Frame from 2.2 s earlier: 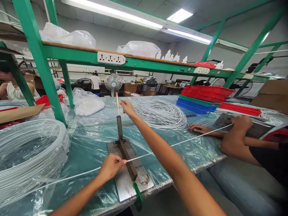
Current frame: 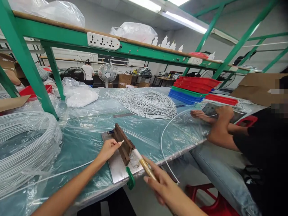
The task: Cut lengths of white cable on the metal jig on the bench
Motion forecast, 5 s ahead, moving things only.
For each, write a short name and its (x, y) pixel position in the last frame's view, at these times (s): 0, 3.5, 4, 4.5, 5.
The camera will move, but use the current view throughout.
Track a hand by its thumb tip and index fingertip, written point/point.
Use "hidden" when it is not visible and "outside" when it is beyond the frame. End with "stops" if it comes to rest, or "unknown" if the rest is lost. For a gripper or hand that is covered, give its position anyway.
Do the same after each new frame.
cutter lever with wooden handle: (140, 158) (111, 105) stops
white cable: (92, 162) (104, 163) (89, 153) (118, 149) (119, 149)
right hand: (141, 177)/(137, 159) (163, 119)/(163, 126) (83, 146)/(78, 158) unknown

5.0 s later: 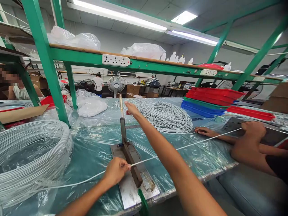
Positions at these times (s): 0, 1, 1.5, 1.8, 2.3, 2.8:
cutter lever with wooden handle: (122, 115) (152, 150) (156, 174) (154, 186) (146, 132) (122, 115)
white cable: (130, 166) (131, 163) (104, 177) (105, 177) (128, 157) (119, 174)
left hand: (130, 165)/(130, 171) (133, 161)/(126, 166) (133, 162)/(125, 165) (134, 161)/(125, 165) (130, 158)/(127, 164) (129, 157)/(128, 166)
right hand: (125, 102)/(123, 103) (161, 147)/(155, 145) (156, 187)/(156, 188) (155, 200)/(152, 190) (160, 118)/(149, 126) (120, 100)/(120, 103)

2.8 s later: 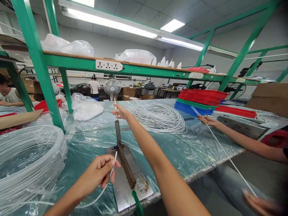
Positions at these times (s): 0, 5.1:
white cable: (110, 175) (125, 166)
left hand: (119, 158)/(120, 167) (126, 168)/(126, 173)

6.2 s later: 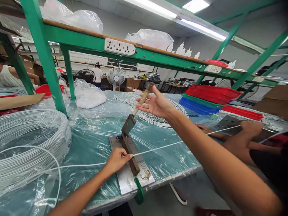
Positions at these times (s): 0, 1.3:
cutter lever with wooden handle: (135, 112) (151, 177)
white cable: (131, 156) (102, 163)
right hand: (152, 87)/(141, 96) (161, 191)/(152, 172)

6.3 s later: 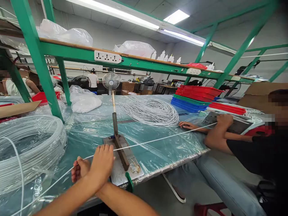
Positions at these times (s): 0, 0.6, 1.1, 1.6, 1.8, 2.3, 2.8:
cutter lever with wooden handle: (114, 111) (114, 111) (115, 110) (134, 129) (138, 152) (139, 159) (138, 157)
white cable: (92, 157) (120, 153) (120, 152) (119, 152) (96, 162) (96, 163) (92, 165)
right hand: (78, 153)/(74, 165) (107, 118)/(105, 121) (114, 94)/(112, 99) (136, 123)/(133, 125) (141, 161)/(137, 148) (138, 167)/(140, 169) (140, 169)/(137, 155)

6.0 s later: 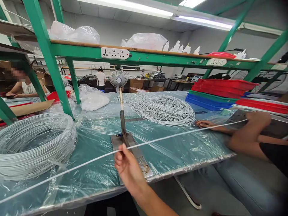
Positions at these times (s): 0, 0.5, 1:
white cable: (119, 151) (92, 165) (128, 152)
right hand: (124, 145)/(119, 150) (87, 159)/(79, 171) (82, 200)/(79, 201)

